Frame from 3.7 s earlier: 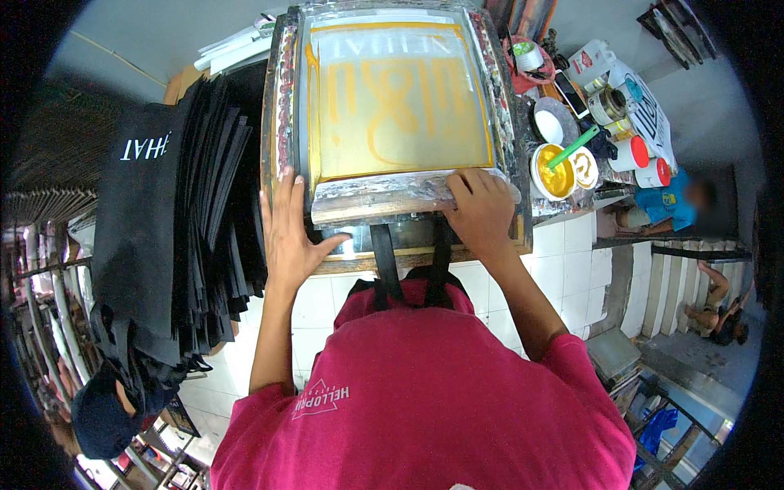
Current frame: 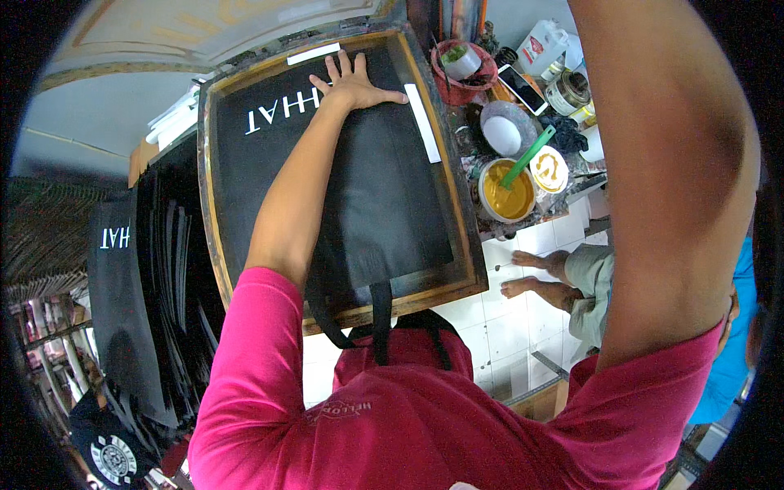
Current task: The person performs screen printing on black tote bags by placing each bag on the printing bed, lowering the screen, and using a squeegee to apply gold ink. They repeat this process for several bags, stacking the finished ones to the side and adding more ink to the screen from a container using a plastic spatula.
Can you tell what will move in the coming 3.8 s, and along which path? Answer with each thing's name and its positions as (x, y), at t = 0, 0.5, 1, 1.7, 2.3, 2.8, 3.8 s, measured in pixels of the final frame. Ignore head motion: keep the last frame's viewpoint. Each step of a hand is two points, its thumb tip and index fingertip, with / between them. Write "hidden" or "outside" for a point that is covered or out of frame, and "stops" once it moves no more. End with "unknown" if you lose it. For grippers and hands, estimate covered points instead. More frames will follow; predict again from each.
screen printing frame: hidden hidden (259, 24) (309, 159) (319, 164) (311, 167) (311, 167)
wooden squeegee: hidden hidden hidden (314, 234) (285, 91) (296, 69) (304, 219)
left hand: (405, 105)/(362, 55) (408, 99)/(360, 52) (253, 73)/(284, 53) (305, 299)/(317, 298) (294, 307)/(313, 297) (253, 196)/(255, 183) (260, 244)/(253, 225)

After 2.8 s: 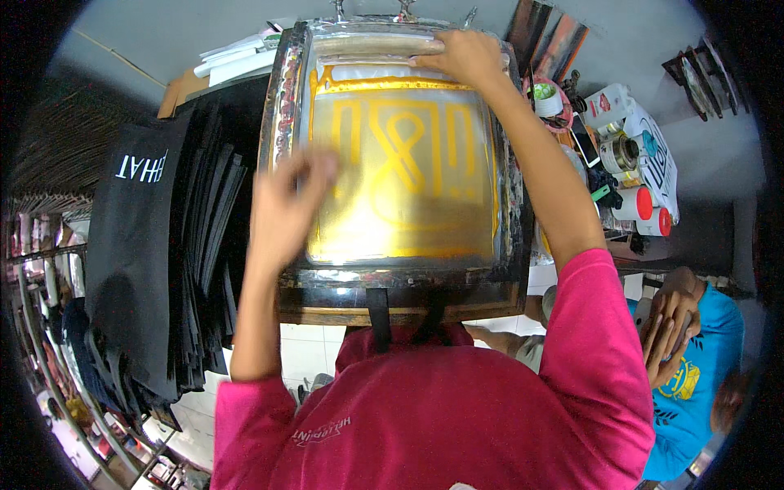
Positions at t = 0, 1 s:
wooden squeegee: (390, 49) (382, 210)
left hand: (334, 173)/(332, 158) (325, 225)/(322, 204)
right hand: (413, 65)/(441, 46) (419, 217)/(448, 200)

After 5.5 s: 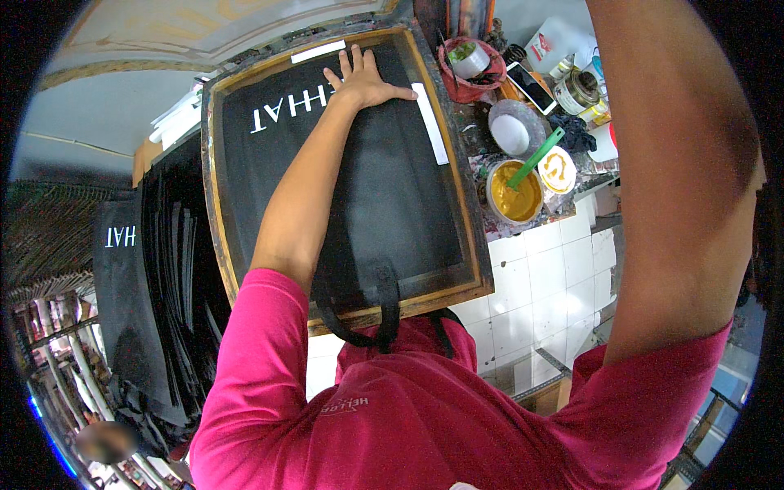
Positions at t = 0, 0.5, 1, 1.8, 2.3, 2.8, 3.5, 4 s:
screen printing frame: hidden hidden (199, 45) (318, 157) (328, 160) (324, 171) stops
wooden squeegee: hidden hidden hidden (323, 255) (286, 94) (301, 82) (300, 169) (330, 265)
left hand: (414, 100)/(370, 50) (417, 96)/(369, 47) (304, 41)/(328, 22) (315, 300)/(326, 291) (313, 307)/(329, 295) (267, 193)/(265, 176) (262, 192)/(252, 176) (281, 293)/(276, 274)

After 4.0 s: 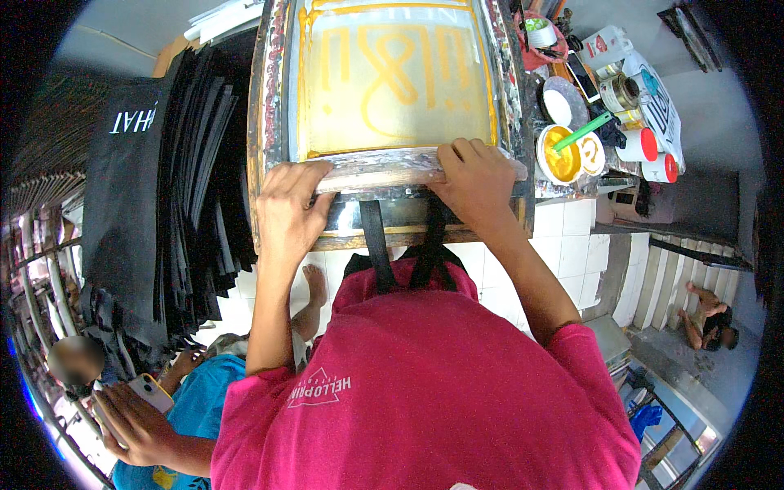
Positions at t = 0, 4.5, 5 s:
black tote bag: (122, 206) (401, 97) (401, 101)
left hand: (324, 192)/(327, 168) (486, 45)/outside (488, 45)/outside

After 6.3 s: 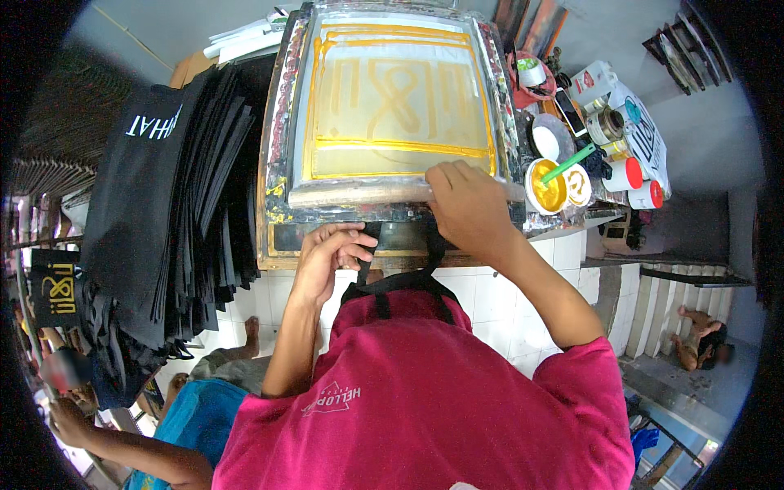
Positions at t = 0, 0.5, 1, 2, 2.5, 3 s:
screen printing frame: (394, 104) (394, 120) stops
wooden squeegee: (386, 192) (381, 27) (380, 5) (386, 44) (379, 36) (383, 85)
left hand: (350, 232)/(361, 227) (335, 235)/(363, 233) (298, 233)/(322, 239) (341, 54)/(339, 41) (339, 42)/(333, 32) (335, 93)/(330, 77)
right hand: (429, 196)/(435, 181) (418, 34)/(422, 15) (415, 19)/(418, 3) (428, 52)/(441, 39) (404, 50)/(435, 38) (408, 99)/(443, 80)

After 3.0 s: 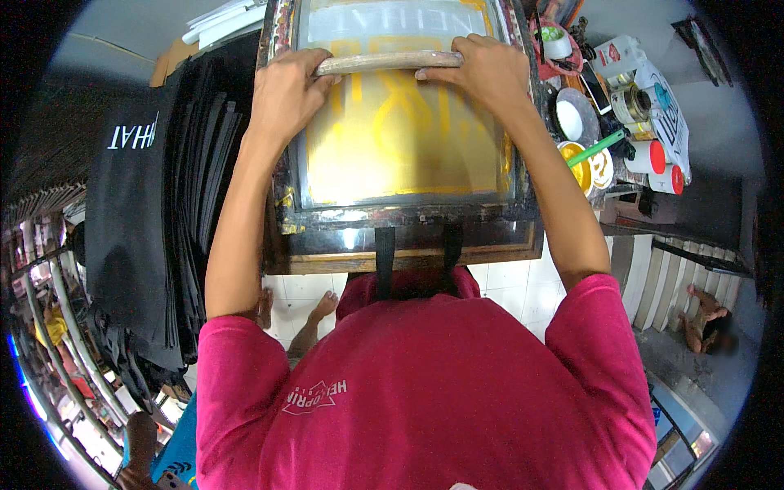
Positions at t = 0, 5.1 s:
black tote bag: (126, 220) (409, 111)
left hand: (335, 76)/(327, 57) (502, 57)/(457, 0)

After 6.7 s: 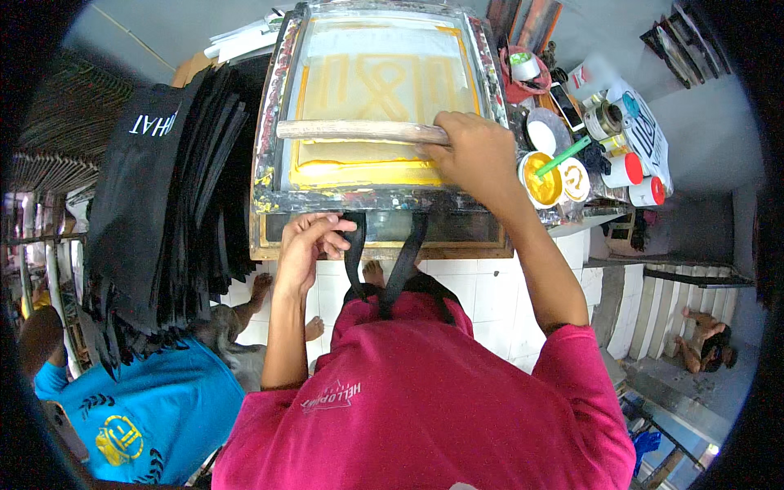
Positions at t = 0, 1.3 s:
wooden squeegee: (377, 132) (377, 28)
left hand: (331, 217)/(340, 218) (310, 223)/(335, 235)
right hand: (430, 150)/(444, 136) (414, 39)/(422, 23)

